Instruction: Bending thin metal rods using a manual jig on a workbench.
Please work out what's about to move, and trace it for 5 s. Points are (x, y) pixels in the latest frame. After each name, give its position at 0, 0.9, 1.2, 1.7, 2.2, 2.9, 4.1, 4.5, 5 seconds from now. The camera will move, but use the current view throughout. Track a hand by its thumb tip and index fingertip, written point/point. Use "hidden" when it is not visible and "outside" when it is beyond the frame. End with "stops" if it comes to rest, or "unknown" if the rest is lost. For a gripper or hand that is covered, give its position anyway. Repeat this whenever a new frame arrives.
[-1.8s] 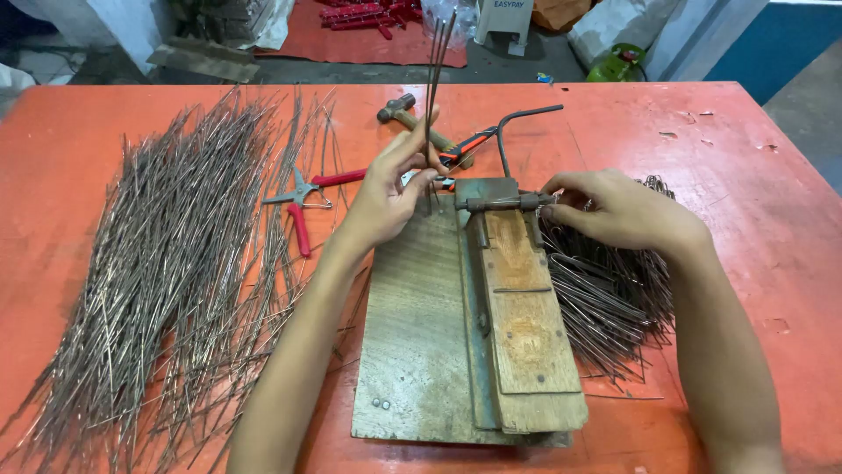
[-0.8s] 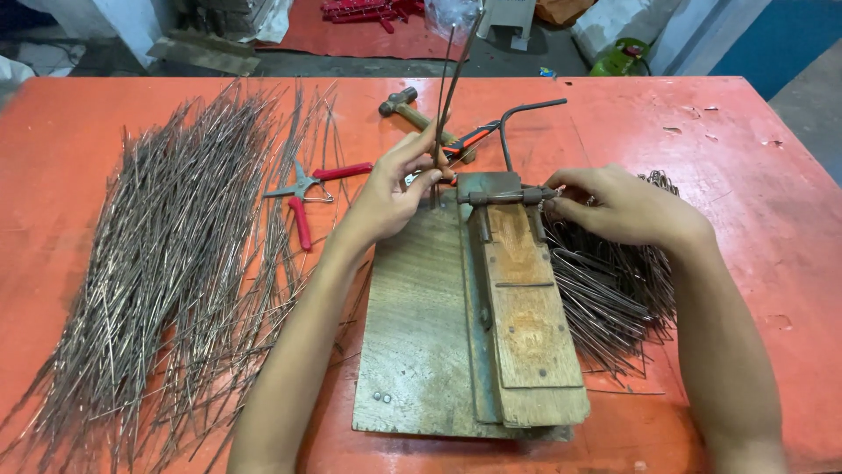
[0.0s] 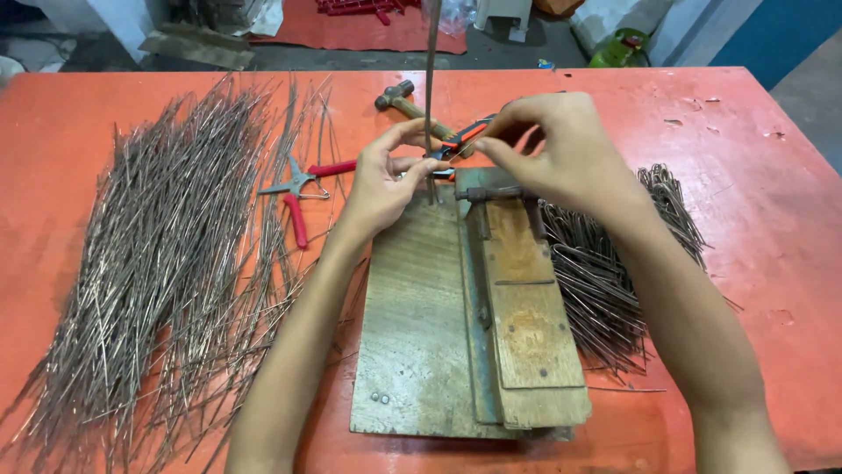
bunch of thin metal rods: (429, 92) (434, 94) (431, 96) (433, 94) (423, 92) (474, 111) (498, 165) (500, 175) (501, 185)
left hand: (435, 158)/(434, 125) (439, 160)/(432, 129) (440, 161)/(433, 127) (443, 162)/(439, 130) (445, 150)/(433, 112) (497, 157)/(480, 132) (506, 179)/(501, 168) (509, 179)/(502, 177) (510, 182)/(503, 182)
right hand: (477, 143)/(482, 149) (441, 114)/(435, 127) (433, 112)/(435, 112) (433, 112)/(437, 114) (491, 143)/(485, 124) (561, 166)/(554, 165) (561, 163)/(557, 161) (561, 164)/(551, 188) (553, 158)/(537, 205)

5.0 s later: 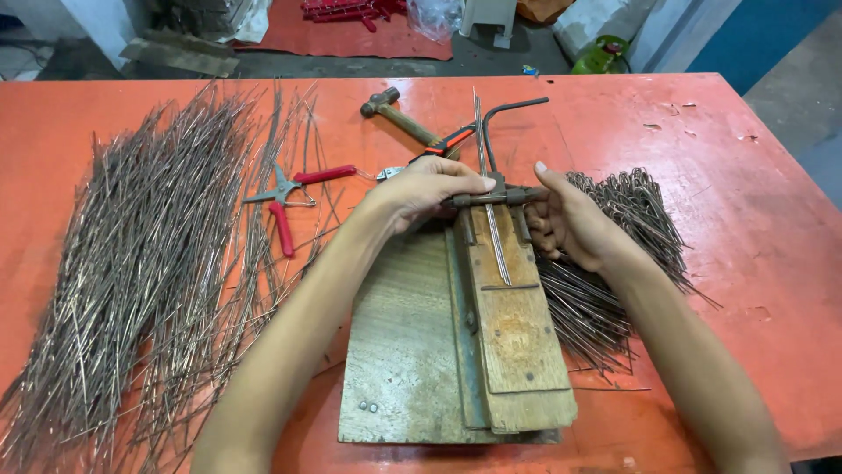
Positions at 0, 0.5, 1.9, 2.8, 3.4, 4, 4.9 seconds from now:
curved metal jig lever: (485, 120) (485, 120) (485, 120) (492, 80) (504, 48) (556, 55) (644, 126)
left hand: (495, 188)/(488, 188) (494, 189)/(488, 185) (484, 180)/(477, 169) (489, 184)/(482, 171) (449, 224)/(465, 209) (445, 226)/(455, 214) (441, 224)/(459, 211)
right hand: (536, 164)/(522, 209) (530, 170)/(523, 211) (526, 164)/(521, 206) (487, 178)/(502, 187) (494, 165)/(509, 173) (511, 136)/(527, 125) (520, 199)/(551, 175)

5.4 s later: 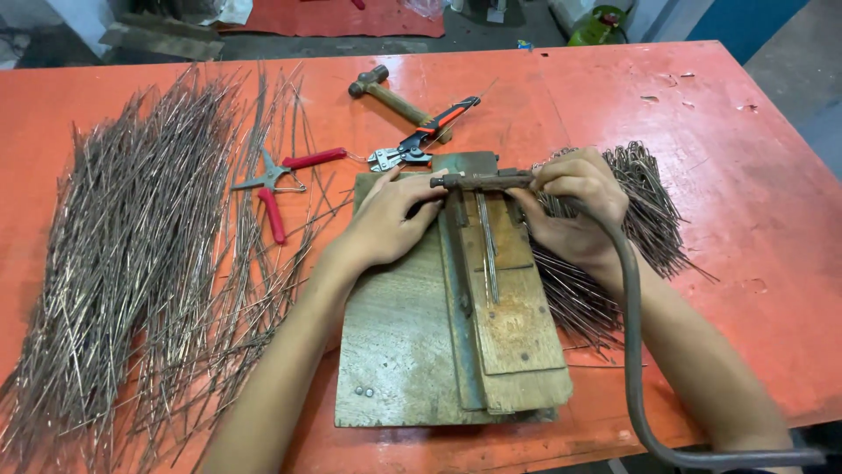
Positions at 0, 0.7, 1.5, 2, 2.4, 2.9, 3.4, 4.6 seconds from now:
bunch of thin metal rods: (485, 234) (485, 228) (484, 222) (483, 223) (483, 221) (480, 222) (474, 190) hidden
curved metal jig lever: (629, 270) (620, 12) (485, 45) (479, 94) stops
left hand: (436, 202)/(455, 193) (496, 209)/(437, 140) (499, 210)/(426, 141) (495, 207)/(428, 146) (473, 259)/(438, 164) (501, 309)/(490, 221) (480, 261)/(477, 194) (439, 199)/(439, 152)
right hand: (509, 184)/(542, 193) (556, 96)/(545, 119) (499, 138)/(507, 164) (485, 138)/(511, 192) (497, 132)/(497, 156) (480, 163)/(468, 158) (482, 148)/(470, 129) (553, 222)/(540, 212)

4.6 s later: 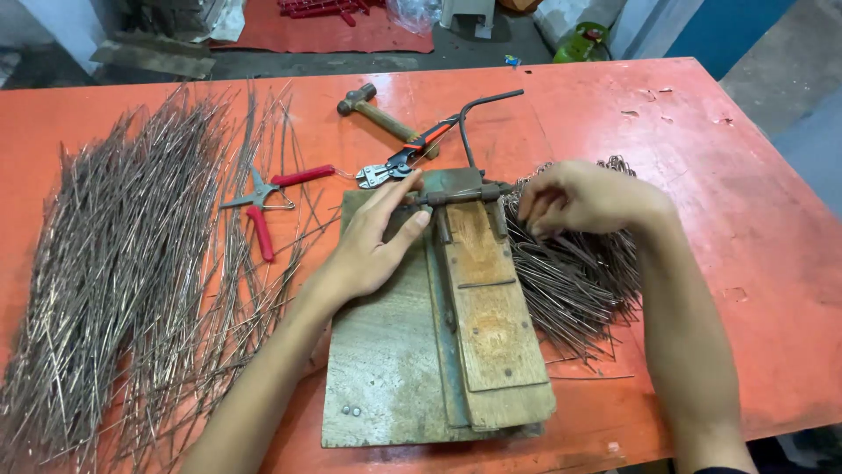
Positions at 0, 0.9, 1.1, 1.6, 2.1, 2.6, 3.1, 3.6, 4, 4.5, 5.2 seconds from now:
bunch of thin metal rods: hidden hidden hidden hidden hidden hidden hidden hidden (249, 157) (275, 153) (308, 195)
left hand: (423, 216)/(423, 170) (271, 238)/(235, 221) (300, 272)/(243, 234) (246, 269)/(232, 230) (240, 261)/(236, 238) (274, 260)/(266, 233) (294, 245)/(296, 226) (261, 220)/(268, 198) (257, 142)/(253, 105) (269, 127)/(237, 57) (313, 181)/(301, 154)
right hand: (536, 235)/(523, 225) (514, 229)/(505, 210) (511, 233)/(501, 213) (513, 230)/(507, 213) (508, 228)/(507, 212) (505, 232)/(508, 216) (504, 233)/(510, 219) (507, 229)/(510, 217) (510, 226)/(511, 218) (512, 225)/(504, 218) (510, 226)/(495, 213)

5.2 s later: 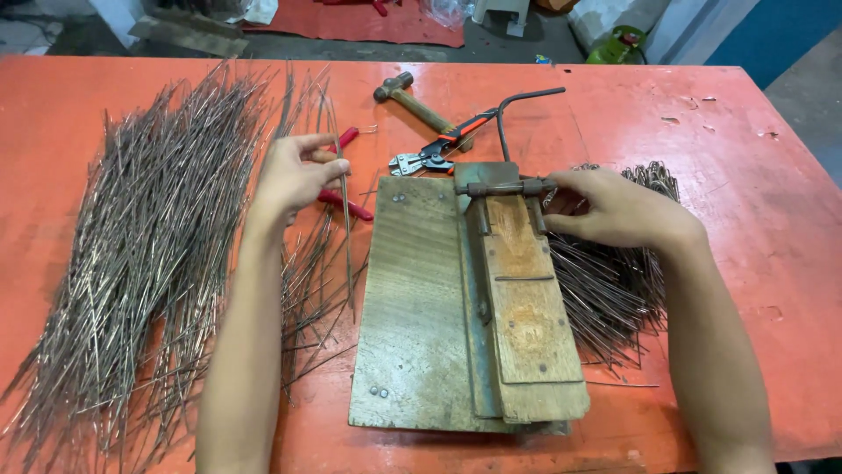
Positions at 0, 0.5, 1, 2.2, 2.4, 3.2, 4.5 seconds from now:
bunch of thin metal rods: (342, 178) (344, 192) (337, 130) (344, 144) (349, 145) (402, 114) (491, 136)
left hand: (349, 164)/(338, 136) (350, 166)/(345, 157) (336, 103)/(333, 92) (350, 149)/(341, 108) (348, 157)/(347, 109) (420, 152)/(407, 109) (506, 160)/(488, 114)

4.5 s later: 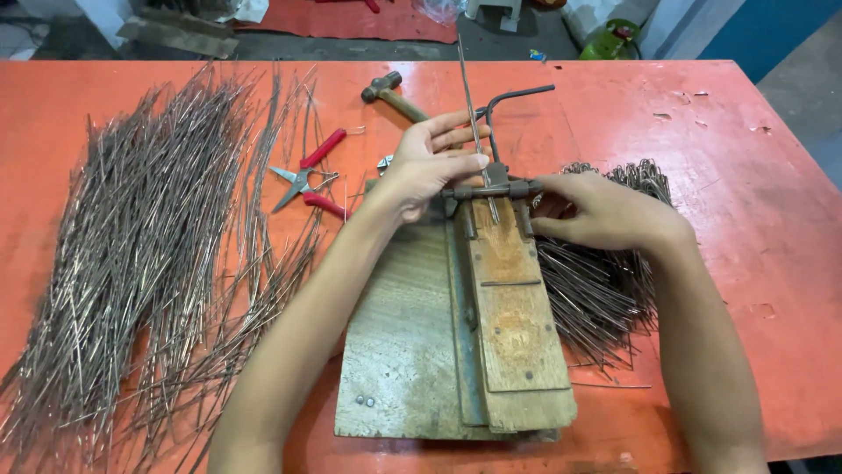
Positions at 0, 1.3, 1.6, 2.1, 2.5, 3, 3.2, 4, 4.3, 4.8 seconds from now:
bunch of thin metal rods: (476, 138) (489, 184) (490, 186) (490, 187) (490, 186) (490, 176) stops
curved metal jig lever: (489, 107) (494, 106) (497, 80) (496, 93) (500, 86) (506, 29) (519, 10) (550, 33) (578, 41) (635, 292)
left hand: (491, 163)/(473, 116) (495, 176)/(493, 158) (491, 175)/(488, 157) (490, 179)/(488, 159) (490, 178)/(487, 159) (446, 194)/(467, 182) (454, 202)/(463, 195) (453, 204)/(462, 199) (454, 205)/(461, 202) (455, 200)/(467, 197)
right hand: (528, 228)/(525, 217) (497, 157)/(514, 194) (487, 151)/(507, 177) (495, 172)/(514, 188) (500, 166)/(518, 187) (500, 158)/(510, 172) (506, 147)/(515, 159) (522, 178)/(533, 156) (519, 188)/(533, 167) (516, 209)/(534, 207)

